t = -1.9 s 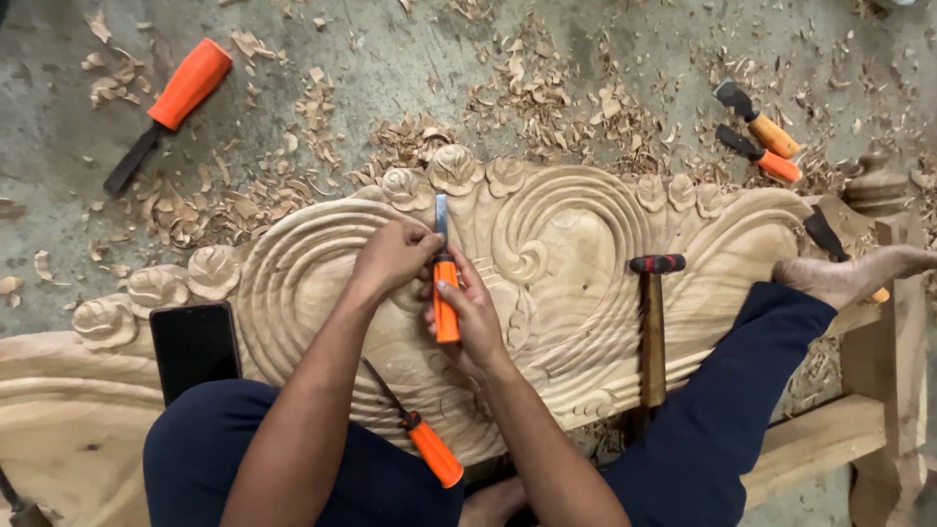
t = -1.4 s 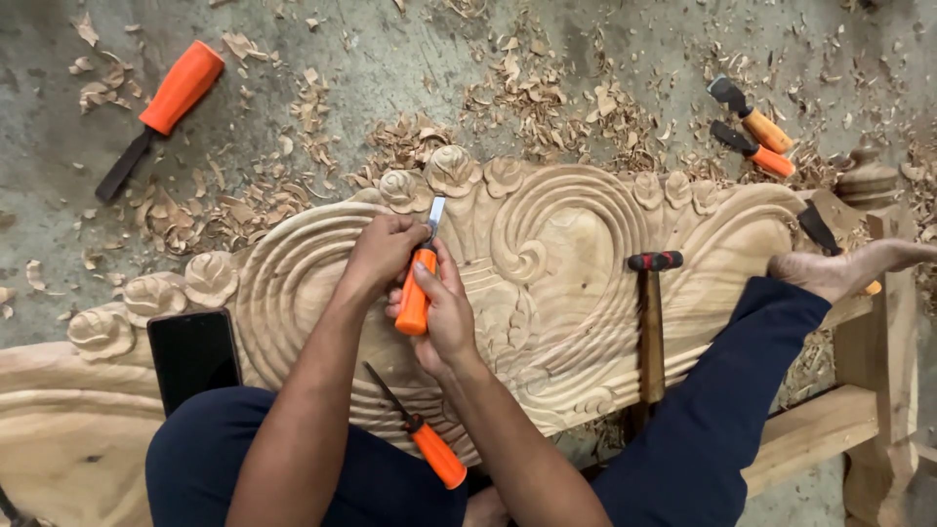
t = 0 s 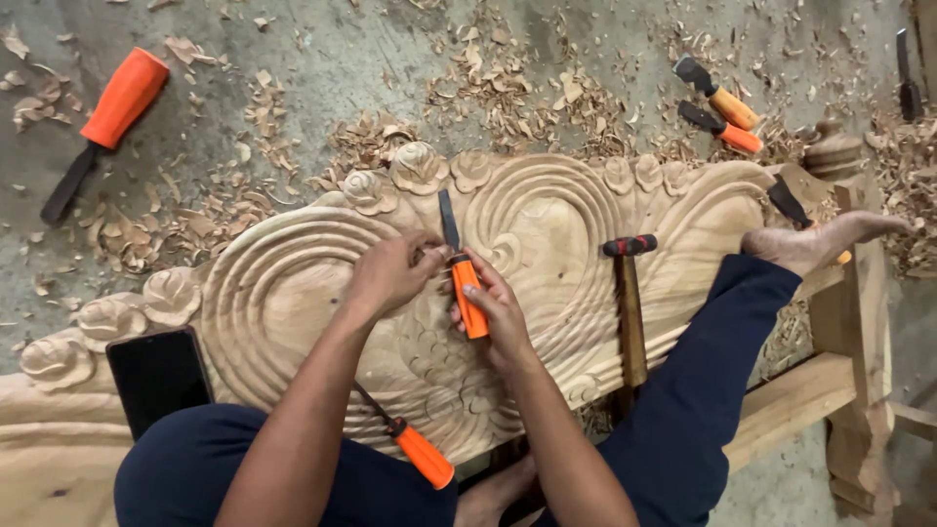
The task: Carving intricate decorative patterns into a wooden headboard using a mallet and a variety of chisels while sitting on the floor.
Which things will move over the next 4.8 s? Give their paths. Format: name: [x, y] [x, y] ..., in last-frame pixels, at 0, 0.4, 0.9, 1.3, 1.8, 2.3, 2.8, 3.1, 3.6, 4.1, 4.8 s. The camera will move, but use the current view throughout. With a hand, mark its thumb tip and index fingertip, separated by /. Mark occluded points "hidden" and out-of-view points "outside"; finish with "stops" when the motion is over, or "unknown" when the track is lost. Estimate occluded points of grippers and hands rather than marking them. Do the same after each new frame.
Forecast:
wide gouge with orange handle: [463, 269] [486, 257] [531, 249] [511, 265] [481, 273] [435, 392] [470, 373] [555, 323] [566, 331] [555, 351] [555, 351]
narrow chisel with black-banded orange handle: [398, 429] [398, 429] [398, 429] [398, 429] [398, 429] [398, 429] [449, 393] [584, 302] [604, 315] [476, 376] [321, 371]
black smartphone: [161, 385] [161, 385] [161, 385] [161, 385] [161, 385] [161, 385] [184, 374] [135, 461] outside outside outside
left hand: [444, 255]/[436, 246] [451, 259]/[443, 247] [448, 252]/[450, 236] [460, 280]/[463, 253] [456, 281]/[464, 255] [294, 303]/[266, 262] [231, 381]/[131, 338] [178, 424]/[77, 407] outside outside [274, 340]/[292, 339]
right hand: [469, 287]/[466, 250] [498, 266]/[482, 238] [522, 273]/[530, 229] [505, 284]/[521, 245] [473, 286]/[489, 253] [415, 416]/[427, 385] [451, 405]/[464, 376] [553, 329]/[573, 315] [568, 334]/[592, 325] [466, 410]/[473, 373] [342, 415]/[328, 365]

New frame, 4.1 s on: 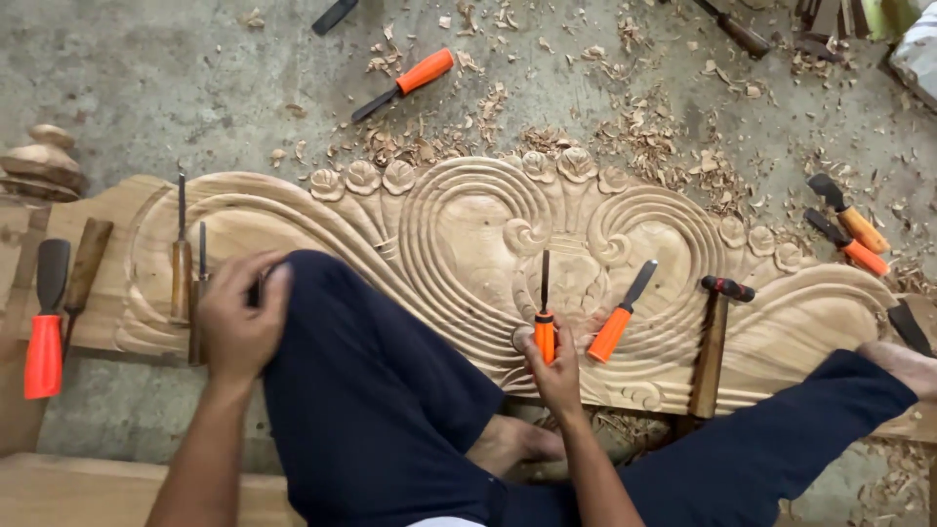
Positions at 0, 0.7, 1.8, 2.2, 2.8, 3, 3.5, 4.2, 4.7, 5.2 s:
narrow chisel with black-banded orange handle: [545, 318] [437, 262] [422, 216] [420, 206] [387, 259] [384, 250] [373, 243] [457, 268] [424, 275] [404, 263]
left hand: [289, 270]/[279, 249] [417, 231]/[425, 240] [399, 210]/[414, 222] [396, 205]/[413, 217] [365, 236]/[381, 253] [359, 230]/[377, 248] [349, 227]/[374, 231] [408, 254]/[407, 244] [405, 242]/[411, 253] [405, 240]/[415, 254]
right hand: [527, 338]/[543, 315] [447, 283]/[447, 257] [430, 212]/[420, 208] [430, 198]/[420, 197] [402, 264]/[390, 252] [398, 251]/[383, 245] [386, 256]/[380, 230] [443, 295]/[464, 265] [421, 300]/[437, 268] [389, 279]/[407, 250]

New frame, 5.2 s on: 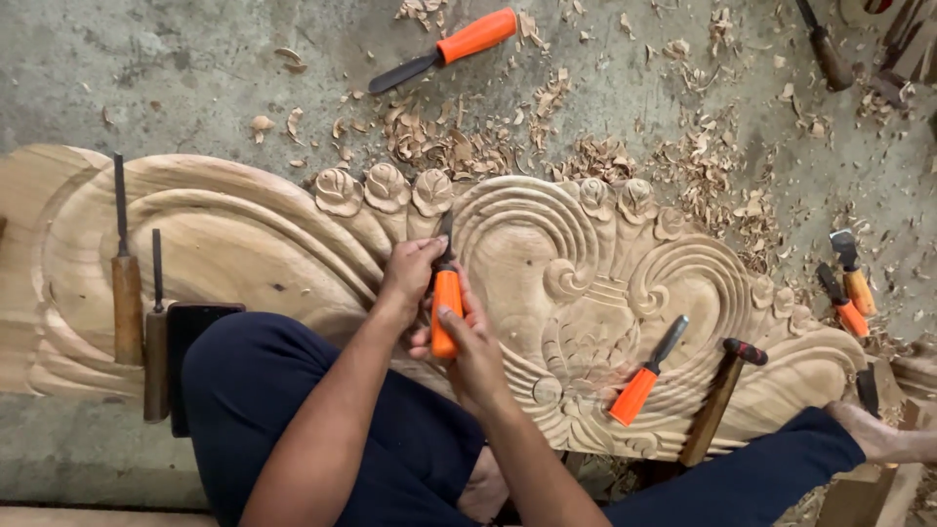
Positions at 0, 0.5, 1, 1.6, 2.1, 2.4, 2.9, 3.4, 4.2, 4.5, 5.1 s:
narrow chisel with black-banded orange handle: [447, 274] [469, 276] [557, 300] [560, 302] [558, 303] [558, 306] [529, 322] [476, 348] [467, 341] [467, 347] [459, 335]
left hand: [443, 238]/[452, 256] [453, 235]/[466, 247] [487, 334]/[498, 282] [479, 409]/[482, 382] [468, 355]/[439, 291] [467, 375]/[451, 309] [485, 324]/[485, 318] [477, 337]/[482, 349] [468, 328]/[477, 337] [466, 335]/[472, 342] [458, 319]/[469, 330]
right hand: [446, 310]/[458, 265] [478, 327]/[481, 268] [531, 327]/[571, 297] [531, 328]/[573, 298] [531, 330]/[571, 298] [530, 331]/[569, 299] [513, 355]/[540, 316] [479, 373]/[484, 335] [470, 366]/[478, 331] [469, 372]/[478, 335] [459, 363]/[468, 325]

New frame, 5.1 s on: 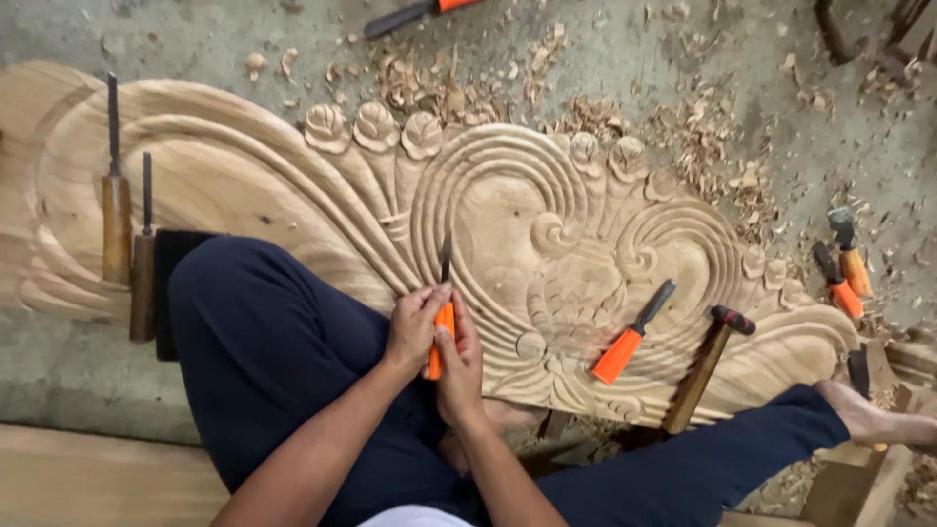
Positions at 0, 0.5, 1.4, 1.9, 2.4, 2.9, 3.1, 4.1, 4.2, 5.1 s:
narrow chisel with black-banded orange handle: [444, 300] [446, 284] [441, 297] [443, 308] [462, 305] [441, 312] [442, 300] [451, 308] [451, 318] [453, 295]
left hand: [443, 285]/[455, 297] [447, 275]/[458, 286] [440, 285]/[453, 293] [440, 295]/[452, 302] [462, 294]/[467, 309] [440, 288]/[453, 301] [440, 278]/[457, 287] [442, 271]/[451, 290] [443, 277]/[450, 296] [444, 257]/[457, 277]
right hand: [441, 327]/[453, 292] [444, 314]/[456, 279] [439, 324]/[451, 288] [440, 332]/[454, 298] [461, 336]/[474, 296] [440, 341]/[451, 303] [441, 333]/[454, 293] [462, 333]/[458, 299] [462, 337]/[458, 304] [458, 318]/[461, 284]

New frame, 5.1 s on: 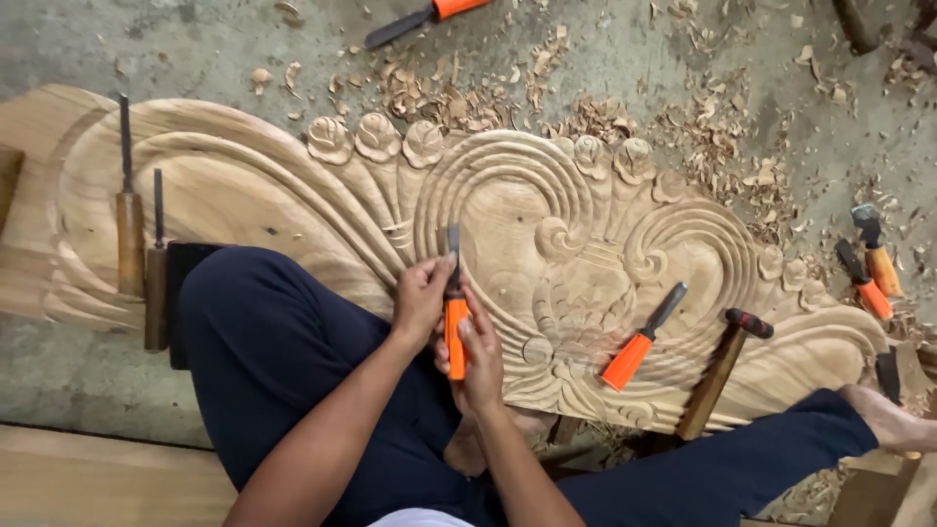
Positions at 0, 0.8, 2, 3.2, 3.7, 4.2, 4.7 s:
narrow chisel with black-banded orange handle: [454, 296] [454, 311] [457, 308] [457, 326] [451, 311] [480, 310] [471, 315]
left hand: [445, 257]/[459, 277] [442, 270]/[451, 290] [447, 269]/[456, 285] [446, 286]/[458, 308] [444, 276]/[456, 295] [438, 265]/[444, 256] [460, 286]/[468, 304]
right hand: [459, 320]/[462, 284] [463, 336]/[466, 299] [473, 333]/[465, 300] [464, 348]/[465, 313] [457, 336]/[461, 302] [487, 337]/[493, 303] [481, 334]/[478, 302]

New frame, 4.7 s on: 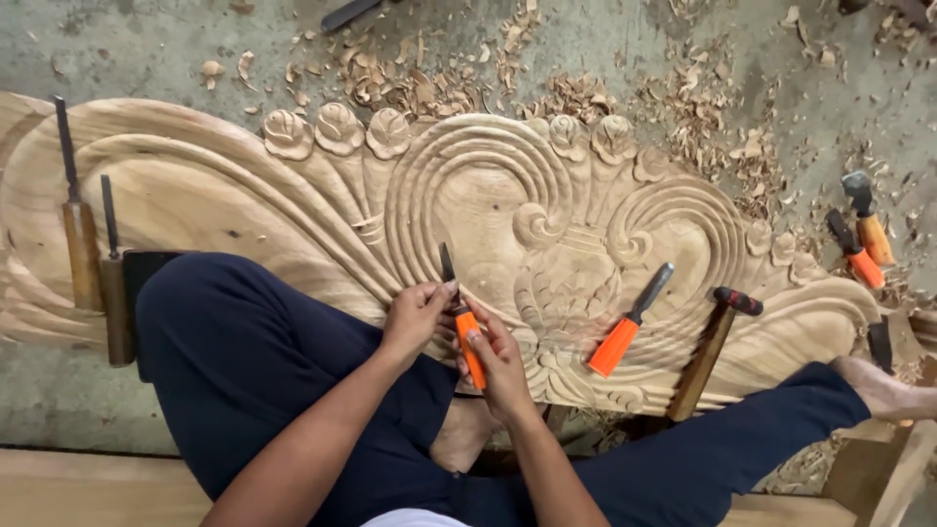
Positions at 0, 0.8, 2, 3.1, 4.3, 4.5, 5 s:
narrow chisel with black-banded orange handle: [461, 310] [452, 302] [471, 293] [463, 294] [555, 276] stops
left hand: [449, 282]/[459, 299] [443, 276]/[449, 289] [466, 269]/[459, 296] [462, 269]/[449, 288] [454, 303]/[454, 256] [472, 386]/[499, 360] [305, 237]/[286, 211]
right hand: [470, 329]/[467, 297] [463, 330]/[465, 291] [491, 308]/[477, 285] [483, 309]/[471, 287] [532, 299]/[557, 273] [539, 301]/[564, 275] [540, 302]/[568, 276]

